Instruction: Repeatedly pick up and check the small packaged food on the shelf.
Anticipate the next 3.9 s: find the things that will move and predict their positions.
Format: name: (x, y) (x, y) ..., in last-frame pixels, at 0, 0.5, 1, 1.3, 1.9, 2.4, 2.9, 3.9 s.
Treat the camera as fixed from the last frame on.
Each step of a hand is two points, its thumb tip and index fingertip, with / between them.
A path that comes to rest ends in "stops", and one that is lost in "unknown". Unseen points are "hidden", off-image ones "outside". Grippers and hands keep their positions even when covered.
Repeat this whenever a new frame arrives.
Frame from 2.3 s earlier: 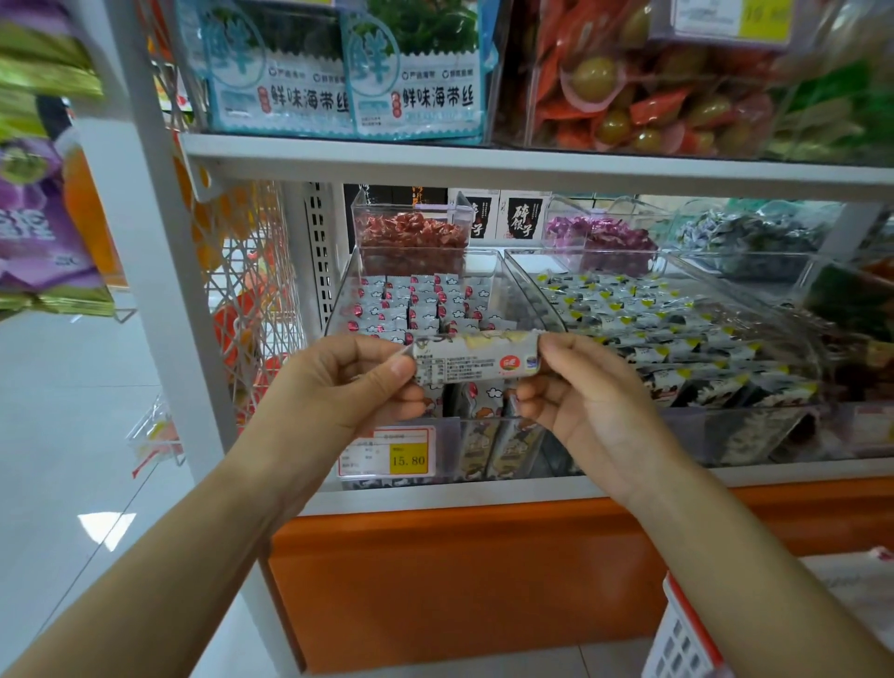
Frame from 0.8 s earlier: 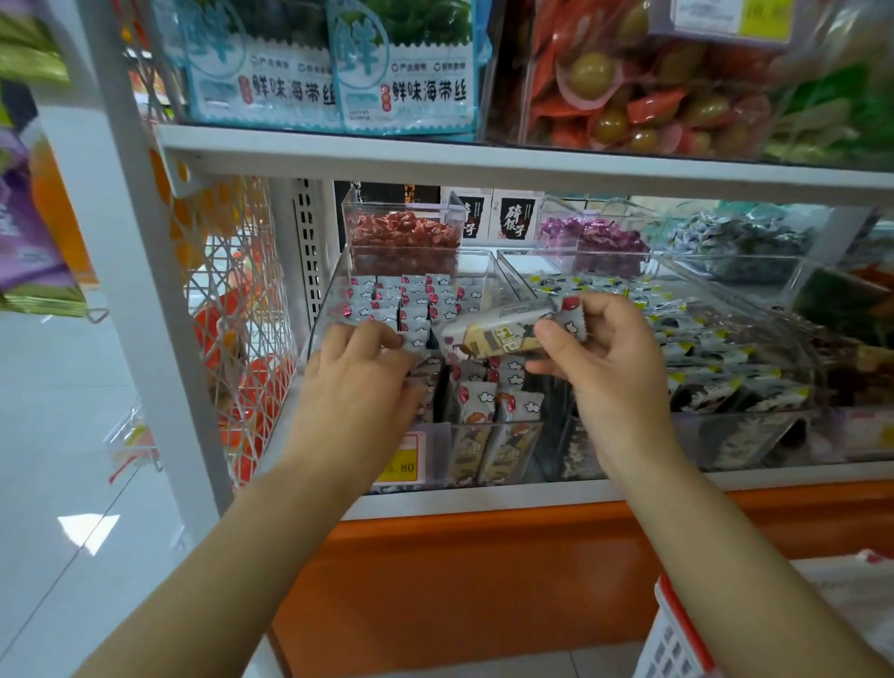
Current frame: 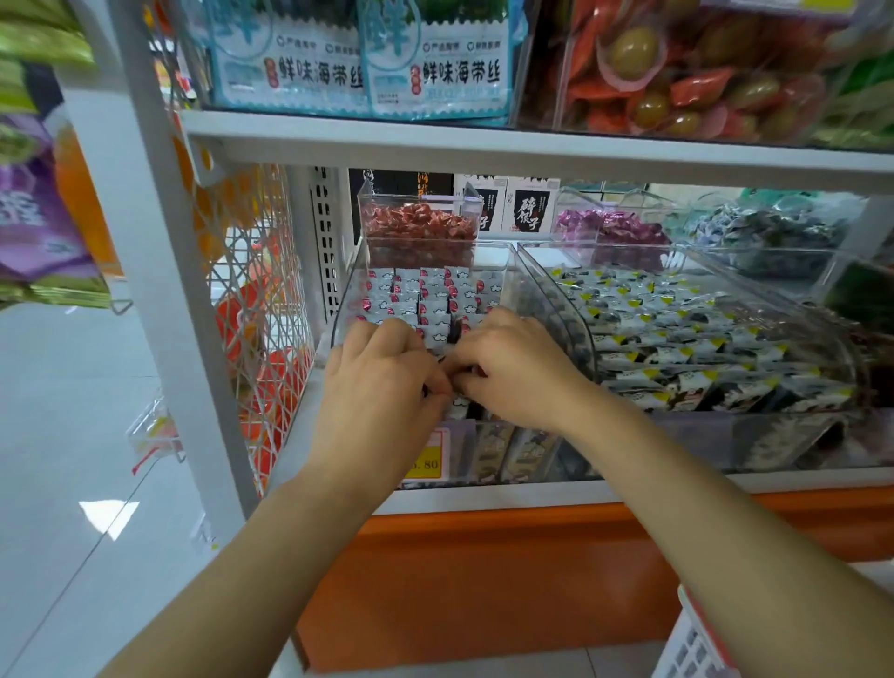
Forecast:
small white and yellow snack bar: hidden hidden (510, 309) (496, 358) (514, 359) (498, 366) (509, 368) (504, 358)
left hand: (444, 387)/(443, 382) (376, 367)/(417, 348) (431, 338)/(422, 295) (421, 347)/(433, 333) (449, 365)/(459, 339) (425, 363)/(438, 321) (434, 370)/(436, 356) (430, 370)/(432, 372)
right hand: (453, 367)/(429, 372) (435, 353)/(443, 345) (573, 266)/(575, 281) (567, 342)/(559, 328) (585, 335)/(576, 354) (585, 338)/(566, 358) (587, 332)/(581, 352) (575, 349)/(579, 362)

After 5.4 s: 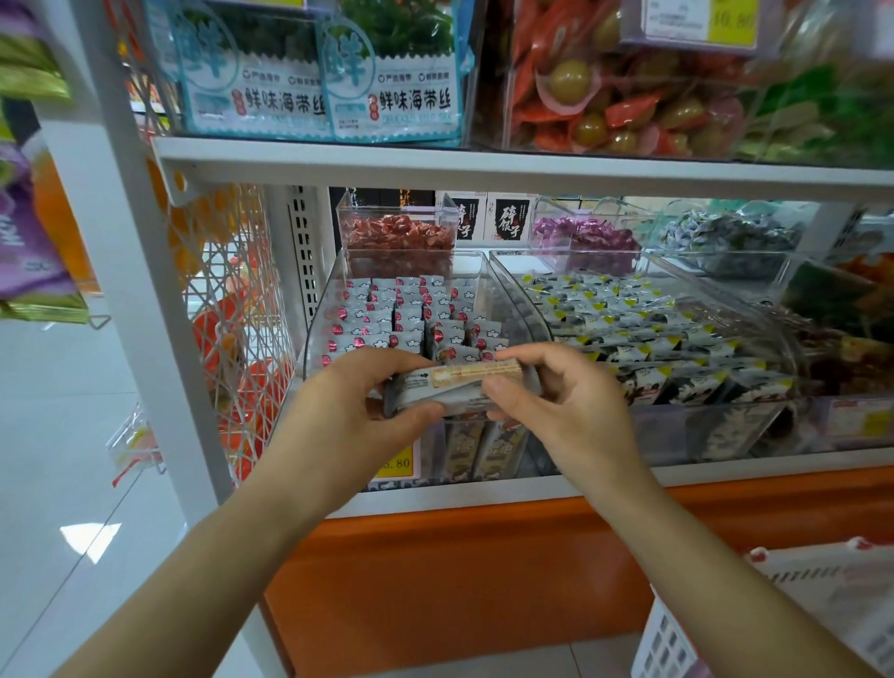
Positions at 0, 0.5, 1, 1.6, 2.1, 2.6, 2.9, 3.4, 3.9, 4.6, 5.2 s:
small white and yellow snack bar: (458, 386) (461, 395) (481, 314) hidden hidden hidden hidden hidden hidden hidden hidden
small white and yellow snack bar: hidden hidden hidden hidden hidden (442, 300) (456, 331) (441, 342) (437, 338) (468, 339) (469, 344)
left hand: (442, 401)/(445, 364) (428, 369)/(440, 383) (403, 378)/(374, 325) (397, 399)/(374, 333) (387, 383)/(354, 318) (387, 337)/(369, 282) (396, 332)/(409, 330) (366, 326)/(375, 357) (366, 331)/(370, 331) (401, 353)/(402, 331) (404, 347)/(404, 324)
right hand: (488, 382)/(487, 350) (488, 372)/(483, 367) (490, 317)/(503, 293) (388, 352)/(408, 369) (394, 329)/(401, 329) (485, 257)/(481, 264) (517, 299)/(506, 303) (507, 337)/(501, 338) (511, 334)/(485, 313) (528, 313)/(511, 323) (527, 335)/(516, 327)

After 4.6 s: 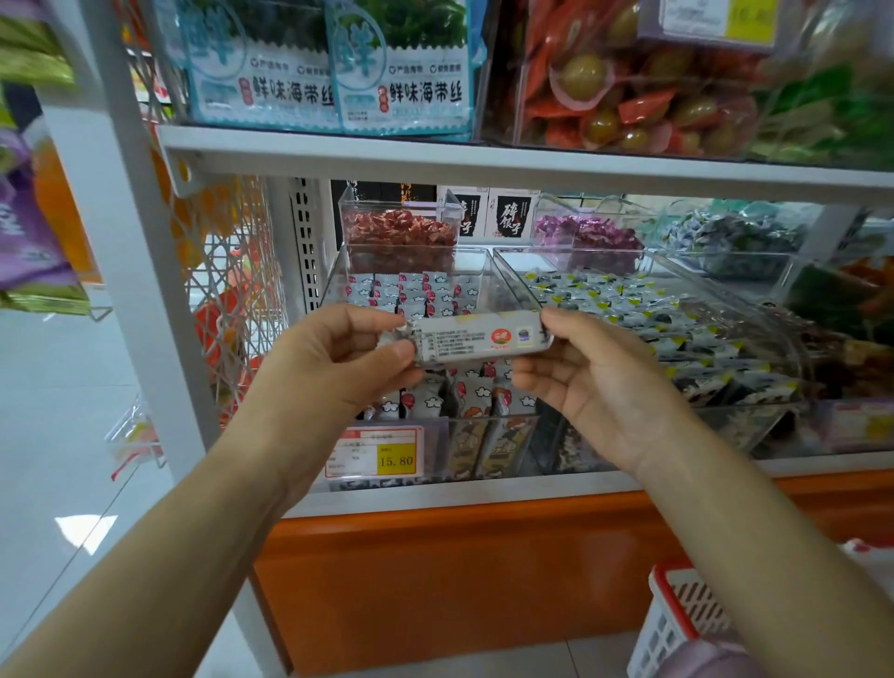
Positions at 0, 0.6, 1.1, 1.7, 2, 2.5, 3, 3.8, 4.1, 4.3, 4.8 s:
small white and yellow snack bar: (475, 337) (475, 342) (451, 365) (468, 371) (437, 360) (460, 305) hidden hidden hidden hidden hidden
small white and yellow snack bar: hidden hidden hidden hidden hidden hidden hidden (410, 318) (411, 314) (429, 298) (486, 357)
left hand: (408, 350)/(408, 328) (411, 344)/(410, 320) (402, 334)/(413, 341) (436, 365)/(440, 329) (397, 332)/(413, 358) (420, 352)/(412, 317) (418, 355)/(415, 330) (380, 339)/(376, 325) (363, 343)/(362, 320) (354, 332)/(358, 308) (421, 346)/(439, 353)
right hand: (535, 312)/(518, 321) (534, 334)/(524, 326) (498, 345)/(499, 327) (491, 330)/(492, 361) (456, 360)/(452, 327) (454, 285)/(472, 279) (407, 333)/(411, 349) (409, 307)/(411, 315) (412, 296)/(411, 303) (452, 260)/(452, 273) (546, 335)/(540, 341)

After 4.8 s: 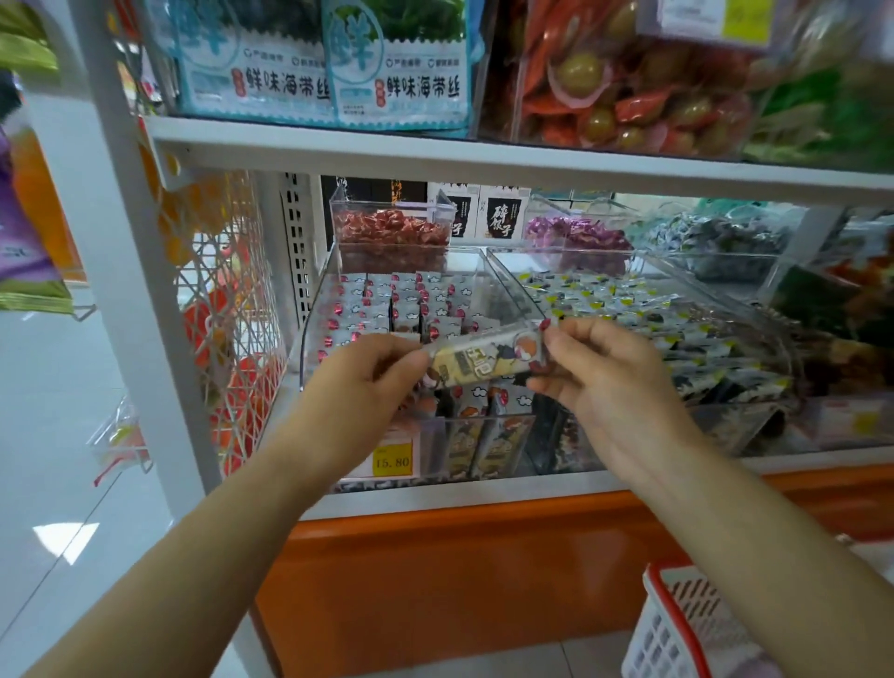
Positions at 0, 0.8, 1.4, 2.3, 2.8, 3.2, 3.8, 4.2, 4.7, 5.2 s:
small white and yellow snack bar: (483, 355) (470, 341) (475, 363) (465, 401) (476, 396) (480, 398) (457, 281) hidden hidden hidden
left hand: (418, 345)/(436, 352) (397, 329)/(406, 346) (430, 359)/(433, 325) (441, 369)/(445, 388) (451, 391)/(462, 355) (447, 383)/(462, 363) (420, 339)/(394, 293) (422, 355)/(407, 321) (412, 357)/(404, 319) (405, 347)/(401, 310)
right hand: (543, 333)/(538, 339) (540, 337)/(538, 330) (514, 344)/(499, 330) (503, 356)/(494, 371) (509, 367)/(507, 386) (518, 375)/(512, 386) (476, 270)/(494, 250) (392, 313)/(409, 320) (407, 299)/(401, 297) (452, 242)/(452, 247)

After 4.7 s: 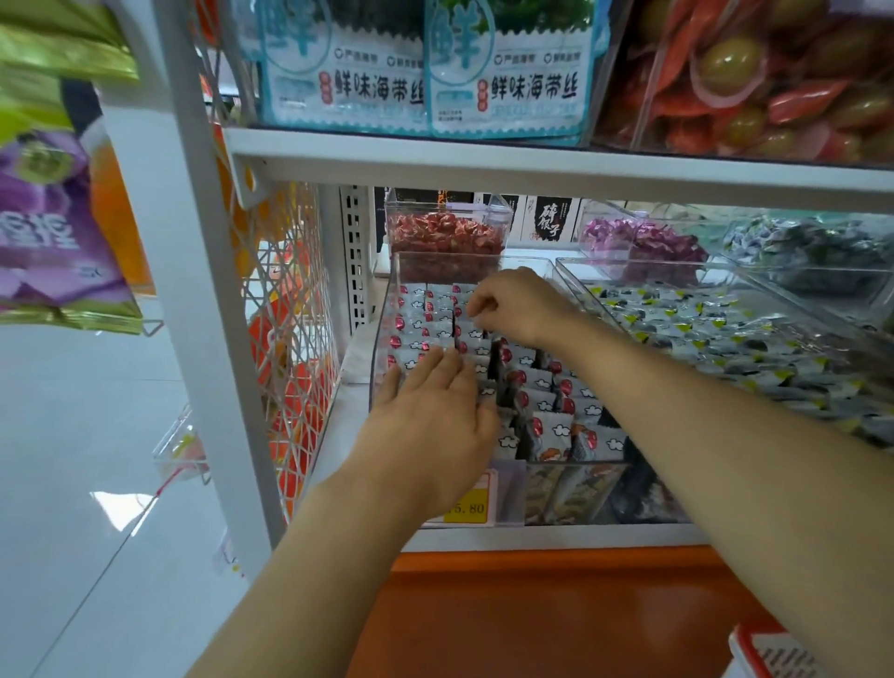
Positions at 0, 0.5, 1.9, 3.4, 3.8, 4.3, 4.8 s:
small white and yellow snack bar: hidden (499, 296) (575, 382) (581, 392) (591, 398) (599, 425) (578, 397)
left hand: (487, 389)/(475, 342) (481, 378)/(473, 333) (489, 365)/(507, 365) (521, 387)/(529, 367) (540, 379)/(543, 356) (573, 423)/(588, 365) (536, 394)/(545, 368)
right hand: (472, 315)/(465, 313) (533, 258)/(534, 265) (654, 389)/(638, 362) (658, 381)/(648, 360) (637, 390)/(636, 370) (626, 384)/(636, 401) (618, 390)/(613, 368)

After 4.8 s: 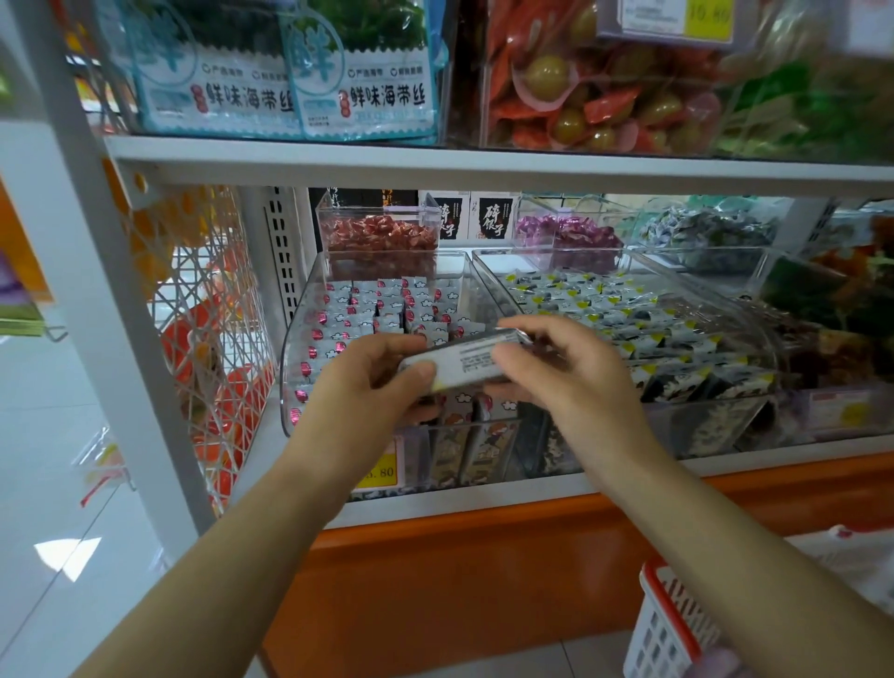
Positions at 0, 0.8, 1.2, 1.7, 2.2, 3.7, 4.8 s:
small white and yellow snack bar: (462, 362) (477, 269) (405, 300) hidden hidden hidden hidden
small white and yellow snack bar: hidden hidden hidden hidden (391, 298) (478, 346) (478, 356)
left hand: (427, 362)/(435, 340) (420, 330)/(396, 334) (413, 343)/(409, 352) (407, 343)/(416, 316) (395, 344)/(403, 309) (409, 363)/(421, 340) (404, 354)/(425, 355)
right hand: (493, 352)/(490, 335) (479, 257)/(501, 248) (389, 286)/(407, 268) (406, 294)/(387, 302) (393, 270)/(391, 278) (545, 337)/(531, 327) (548, 335)/(545, 334)

